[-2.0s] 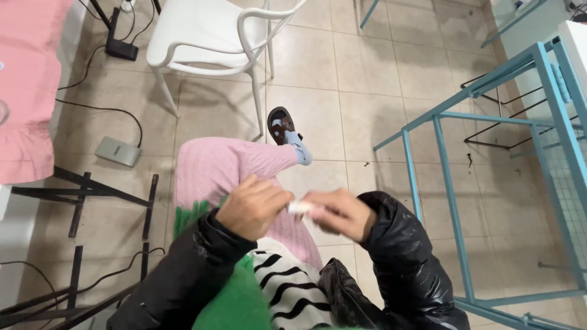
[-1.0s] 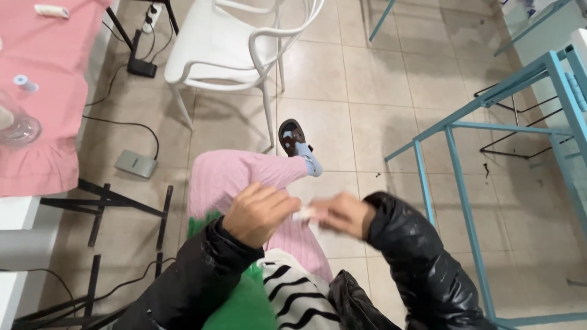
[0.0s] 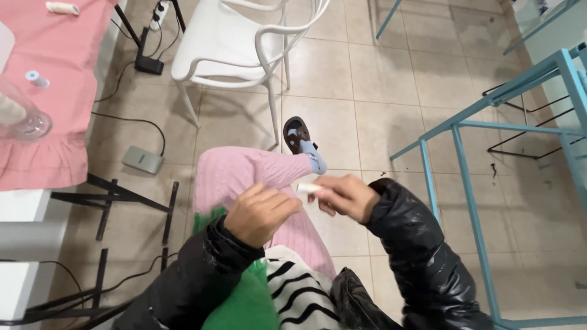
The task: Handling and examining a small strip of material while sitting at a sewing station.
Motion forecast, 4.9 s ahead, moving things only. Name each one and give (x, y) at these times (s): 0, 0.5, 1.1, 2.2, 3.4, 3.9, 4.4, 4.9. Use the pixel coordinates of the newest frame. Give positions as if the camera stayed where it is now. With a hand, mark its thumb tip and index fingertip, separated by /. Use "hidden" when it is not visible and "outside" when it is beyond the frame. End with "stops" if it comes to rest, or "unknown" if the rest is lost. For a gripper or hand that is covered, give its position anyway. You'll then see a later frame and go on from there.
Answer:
small white thread spool: (309, 188) (300, 224) (304, 187) (297, 183) (232, 169) (231, 168) (227, 167) (214, 160)
left hand: (286, 209)/(293, 204) (286, 207)/(291, 204) (285, 212)/(290, 206) (285, 212)/(285, 206) (217, 185)/(218, 180) (209, 185)/(205, 176) (213, 188)/(213, 180) (188, 184)/(185, 177)
right hand: (317, 193)/(313, 201) (313, 225)/(306, 230) (312, 190)/(309, 199) (304, 186)/(298, 191) (243, 176)/(236, 183) (239, 178)/(224, 160) (233, 178)/(225, 164) (227, 171)/(213, 162)

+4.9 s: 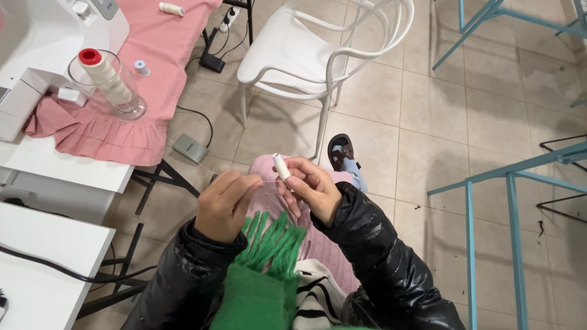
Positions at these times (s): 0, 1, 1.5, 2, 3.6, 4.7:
small white thread spool: (281, 167) (229, 169) (182, 135) (163, 120) (509, 270) (367, 206)
left hand: (259, 186)/(258, 179) (227, 200)/(231, 191) (147, 149)/(148, 144) (148, 133)/(149, 131) outside (349, 220)/(351, 212)
right hand: (291, 179)/(278, 168) (244, 179)/(247, 176) (197, 138)/(200, 139) (178, 118)/(175, 133) (505, 262)/(496, 259) (369, 212)/(362, 210)

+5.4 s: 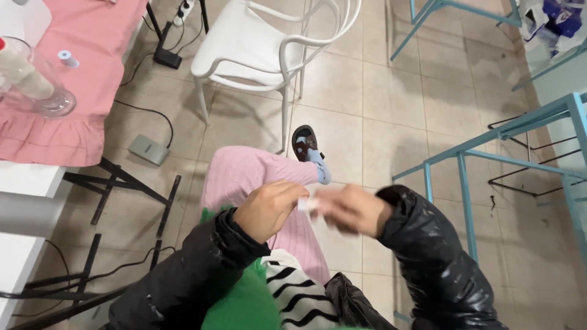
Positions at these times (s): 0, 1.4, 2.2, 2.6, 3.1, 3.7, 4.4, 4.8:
small white thread spool: (308, 204) (311, 179) (304, 210) (298, 227) (304, 190) (306, 206) (293, 189) (284, 198)
left hand: (295, 204)/(302, 198) (294, 206)/(298, 203) (287, 206)/(295, 200) (284, 205)/(293, 201) (284, 208)/(293, 204) (284, 207)/(291, 203) (279, 203)/(285, 200) (271, 198)/(272, 196)
right hand: (319, 200)/(316, 207) (322, 209)/(310, 200) (314, 207)/(308, 202) (313, 208)/(302, 198) (313, 212)/(306, 210) (310, 205)/(303, 205) (311, 207)/(292, 195) (296, 203)/(288, 194)

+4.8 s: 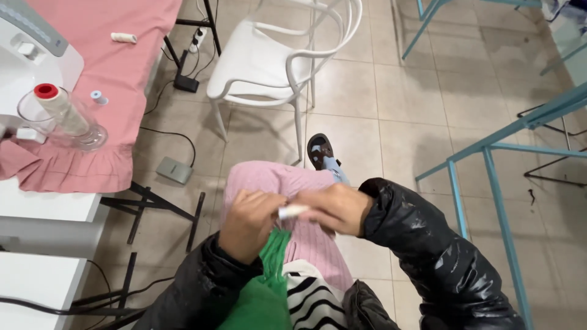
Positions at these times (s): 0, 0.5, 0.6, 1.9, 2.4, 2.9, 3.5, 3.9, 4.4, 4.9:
small white thread spool: (292, 211) (230, 193) (230, 164) hidden (445, 175) (333, 198) (329, 215) (328, 203) (311, 242) (315, 218)
left hand: (280, 212)/(281, 210) (164, 175)/(172, 169) (126, 152)/(136, 150) outside outside/(14, 233) (327, 225)/(326, 189) (318, 211)/(322, 209) (316, 213)/(319, 212) (302, 214)/(310, 210) (289, 214)/(297, 208)
right hand: (304, 216)/(296, 207) (237, 203)/(224, 200) (230, 181)/(216, 182) (512, 227)/(496, 227) (447, 180)/(439, 180) (338, 202)/(330, 199) (343, 207)/(342, 215) (339, 203)/(339, 214) (331, 224)/(315, 210) (320, 225)/(312, 219)

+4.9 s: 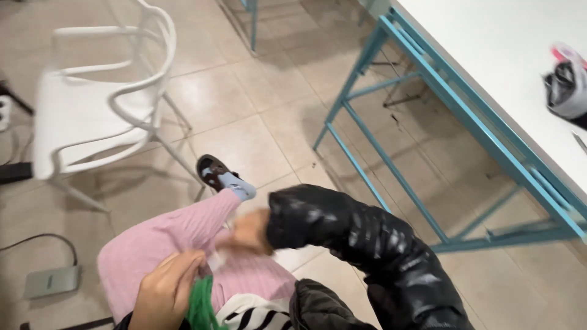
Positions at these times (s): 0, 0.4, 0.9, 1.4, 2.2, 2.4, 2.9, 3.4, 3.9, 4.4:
small white thread spool: (216, 258) (209, 282) (203, 250) (184, 244) (207, 259) (219, 276) (196, 236) (205, 271) (197, 272) (176, 258)
left hand: (192, 266)/(197, 255) (182, 264)/(186, 256) (179, 259)/(182, 257) (176, 269)/(182, 261) (184, 276)/(190, 267) (185, 275)/(190, 265) (185, 277)/(191, 267) (186, 274)/(190, 265) (178, 277)/(184, 268) (152, 281)/(157, 275)
right hand: (224, 263)/(215, 260) (221, 261)/(199, 256) (213, 263)/(197, 256) (212, 248)/(201, 250) (201, 248)/(193, 250) (218, 270)/(211, 274) (237, 246)/(215, 246) (217, 249)/(206, 254) (204, 265)/(198, 265) (183, 260)/(176, 262)

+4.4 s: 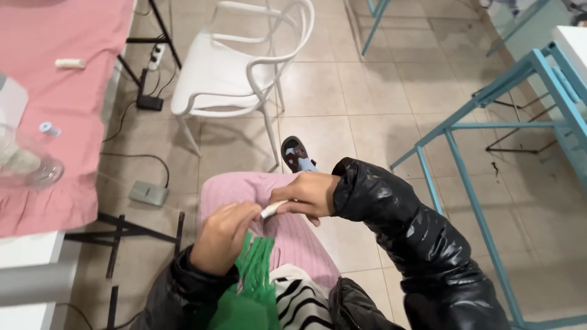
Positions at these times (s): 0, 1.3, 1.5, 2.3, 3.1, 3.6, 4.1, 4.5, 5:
small white thread spool: (272, 209) (250, 117) (359, 112) hidden (330, 196) (324, 225) (317, 221) (310, 215) (309, 219)
left hand: (252, 219)/(256, 217) outside outside outside (319, 215)/(319, 213) (308, 212)/(309, 209) (299, 210)/(302, 207) (297, 209)/(300, 206) (291, 208)/(295, 205)
right hand: (279, 213)/(271, 213) (259, 126)/(243, 141) (364, 115)/(357, 121) unknown

